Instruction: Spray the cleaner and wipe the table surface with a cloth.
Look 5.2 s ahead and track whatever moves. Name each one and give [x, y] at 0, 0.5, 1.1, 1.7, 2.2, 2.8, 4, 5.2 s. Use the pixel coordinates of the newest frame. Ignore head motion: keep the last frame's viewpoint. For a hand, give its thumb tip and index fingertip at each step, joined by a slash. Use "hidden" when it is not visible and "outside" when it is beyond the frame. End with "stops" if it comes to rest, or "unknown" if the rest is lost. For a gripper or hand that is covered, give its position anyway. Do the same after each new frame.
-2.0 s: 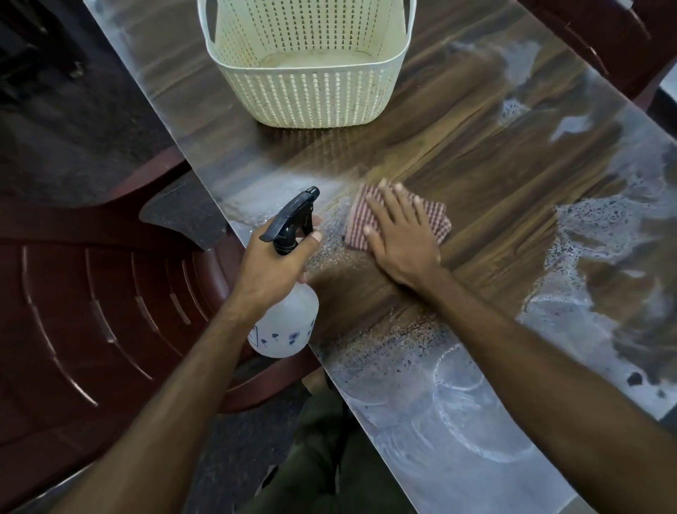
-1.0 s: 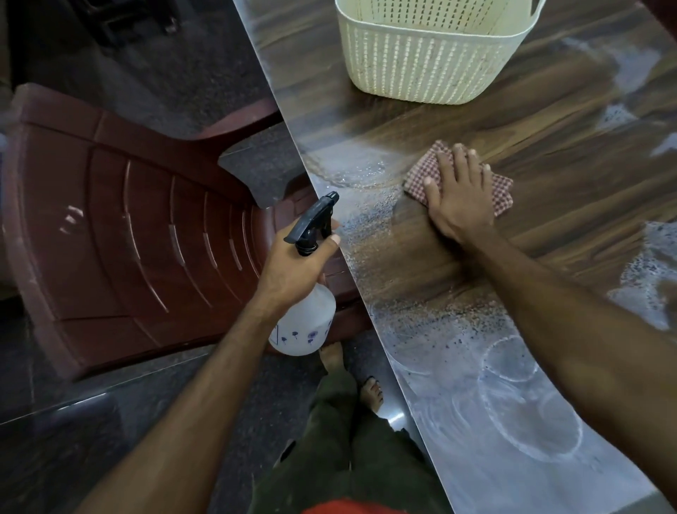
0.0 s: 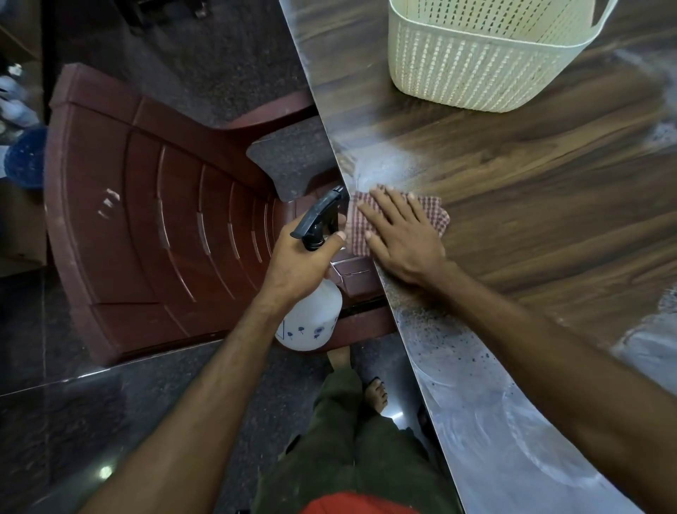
white spray bottle with black trigger: [311, 298] [309, 326] [347, 363] [414, 359] [409, 358] [383, 388] [359, 484] [477, 423]
red checkered cloth: [394, 221] [393, 226] [452, 279] [535, 296] [606, 290] [532, 339] [544, 427] [606, 402]
left hand: [342, 229]/[341, 220] [341, 255]/[340, 245] [391, 294]/[389, 282] [476, 299]/[463, 289] [463, 297]/[459, 284] [435, 323]/[432, 306] [428, 425]/[426, 413] [574, 386]/[580, 380]
right hand: [368, 233]/[364, 201] [366, 235]/[364, 201] [412, 285]/[429, 247] [493, 292]/[512, 260] [571, 280]/[590, 251] [494, 343]/[499, 301] [502, 422]/[521, 378] [565, 384]/[595, 354]

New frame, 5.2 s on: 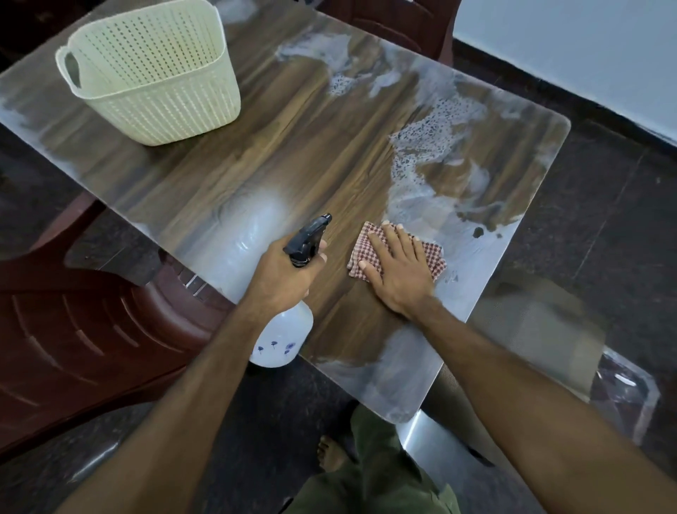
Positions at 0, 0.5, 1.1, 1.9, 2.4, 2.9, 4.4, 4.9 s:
white spray bottle with black trigger: [284, 318] [326, 218] [304, 259] [290, 292] [311, 240] [330, 199] [325, 272] [320, 322]
red checkered cloth: [396, 254] [396, 239] [399, 247] [428, 254] [399, 225] [417, 158] [442, 244] [474, 237]
left hand: [321, 251]/[323, 245] [372, 162]/[366, 171] [354, 210]/[354, 205] [329, 235]/[333, 227] [343, 183]/[345, 175] [358, 147]/[361, 136] [355, 212]/[356, 205] [353, 257]/[355, 249]
right hand: [364, 261]/[374, 230] [369, 247]/[377, 221] [371, 254]/[380, 228] [399, 263]/[406, 235] [371, 236]/[375, 208] [389, 165]/[397, 144] [414, 257]/[412, 231] [445, 240]/[459, 213]

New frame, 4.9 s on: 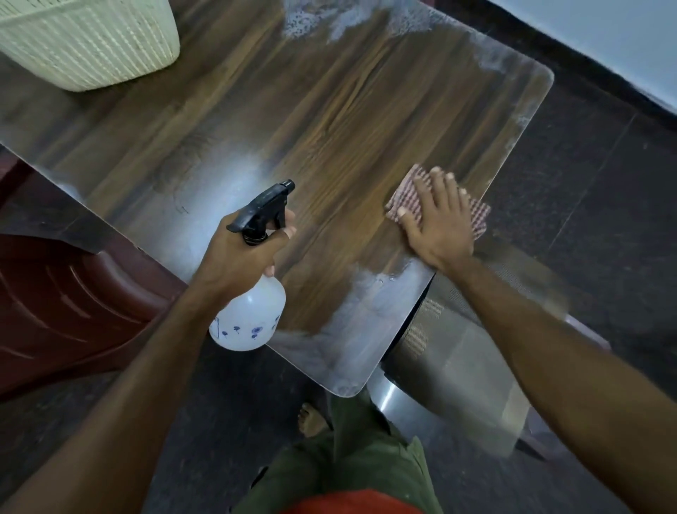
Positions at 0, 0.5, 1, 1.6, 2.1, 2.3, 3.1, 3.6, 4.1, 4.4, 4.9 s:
white spray bottle with black trigger: [251, 297] [221, 348] [206, 423] [192, 458] [173, 479] [167, 483] [178, 471] [195, 462] [219, 423] [226, 403] [205, 379]
red checkered cloth: [437, 203] [431, 214] [393, 254] [364, 303] [358, 321] [321, 301] [301, 329] [369, 298] [401, 269] [371, 287] [394, 238]
left hand: [289, 225]/[293, 215] [260, 272]/[262, 261] [246, 341]/[249, 334] [228, 373]/[231, 365] [204, 390]/[208, 374] [200, 392]/[203, 379] [205, 386]/[208, 369] [231, 378]/[236, 361] [256, 340]/[258, 333] [262, 322]/[264, 313] [236, 299]/[237, 287]
right hand: [405, 206]/[423, 176] [398, 216]/[417, 188] [361, 261]/[375, 228] [330, 320]/[340, 281] [328, 344]/[332, 303] [286, 321]/[294, 279] [267, 358]/[261, 320] [337, 313]/[342, 276] [371, 280]/[379, 247] [336, 300]/[344, 262] [364, 244]/[369, 215]

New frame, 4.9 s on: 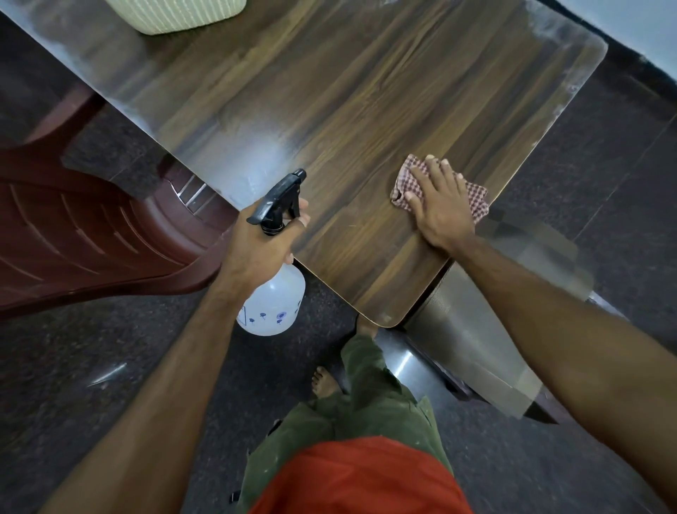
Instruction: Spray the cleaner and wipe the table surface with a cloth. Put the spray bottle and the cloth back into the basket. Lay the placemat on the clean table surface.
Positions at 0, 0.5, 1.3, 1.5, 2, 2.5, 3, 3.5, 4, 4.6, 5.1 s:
white spray bottle with black trigger: [272, 283] [257, 265] [175, 68] outside outside outside outside outside stops
red checkered cloth: [438, 191] [428, 171] [308, 49] outside outside outside outside outside stops
left hand: [303, 216]/[306, 204] [282, 195]/[283, 193] outside outside outside outside outside outside outside [575, 189]/[565, 182] [516, 258]/[495, 240]
right hand: [410, 193]/[416, 168] [403, 164]/[409, 146] [288, 16]/[288, 23] outside outside outside outside outside outside [624, 202]/[611, 210] [594, 325]/[597, 322]

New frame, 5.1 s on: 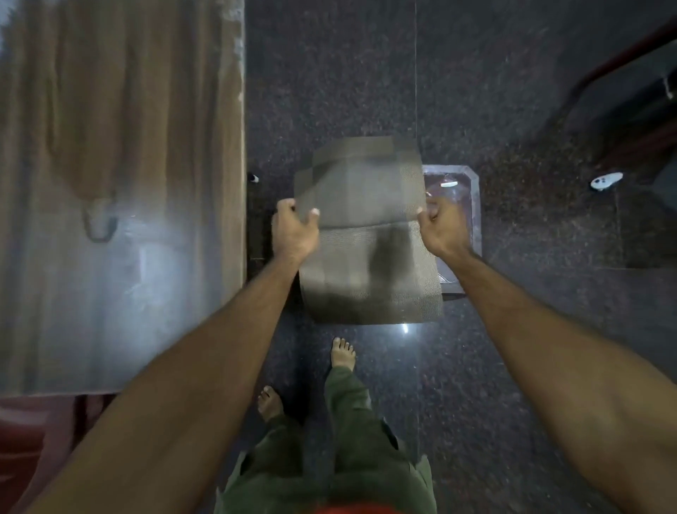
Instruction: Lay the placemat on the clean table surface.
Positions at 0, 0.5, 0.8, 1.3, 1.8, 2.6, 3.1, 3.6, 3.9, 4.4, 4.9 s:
grey-beige woven placemat: [368, 229] [367, 230] [364, 232] [365, 217] [200, 126] [137, 197] [141, 192] [140, 192] [146, 197] stops
left hand: [315, 208]/[294, 202] [310, 229]/[294, 220] [310, 232]/[296, 217] [292, 192]/[285, 162] [15, 106]/outside [7, 201]/outside [21, 246]/[15, 238] [26, 260]/[19, 256] [23, 266]/[13, 263] outside outside
right hand: [420, 209]/[426, 201] [419, 217]/[425, 226] [415, 225]/[427, 227] [434, 200]/[440, 202] [314, 74]/[324, 73] [197, 165]/[216, 160] [222, 195]/[222, 191] [220, 205]/[219, 201] [218, 205]/[223, 199] [102, 235]/[112, 242] outside

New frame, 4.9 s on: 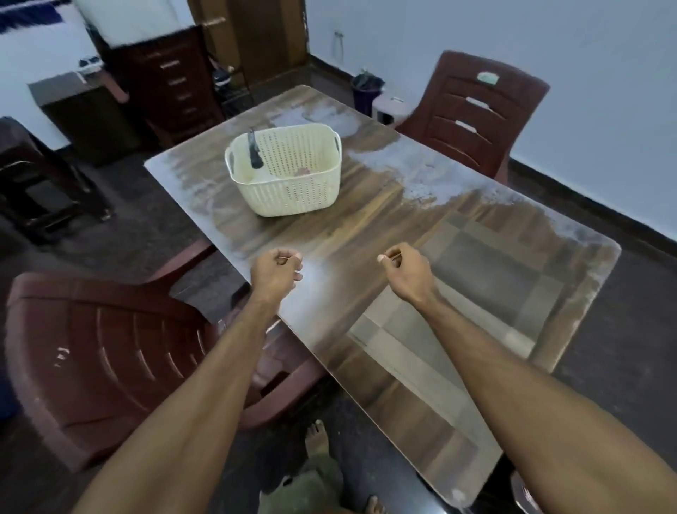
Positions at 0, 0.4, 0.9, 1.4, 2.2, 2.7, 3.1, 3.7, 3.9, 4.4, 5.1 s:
cream plastic basket: [286, 170] [286, 170] [290, 169] [295, 169] [488, 310] outside outside [647, 510] outside stops
left hand: [297, 255]/[299, 258] [227, 173]/[233, 179] [226, 155]/[231, 166] [233, 165]/[241, 173] [416, 248]/[423, 264] [602, 377]/[608, 394] [586, 440]/[593, 443] [569, 437]/[570, 439] [584, 430]/[575, 426] [489, 375]/[485, 370] [362, 333]/[350, 328]
right hand: [381, 256]/[385, 259] [332, 162]/[334, 165] [328, 145]/[335, 140] [346, 148]/[351, 141] [605, 319]/[599, 343] outside outside outside outside [581, 402]/[579, 398] [445, 393]/[461, 373]

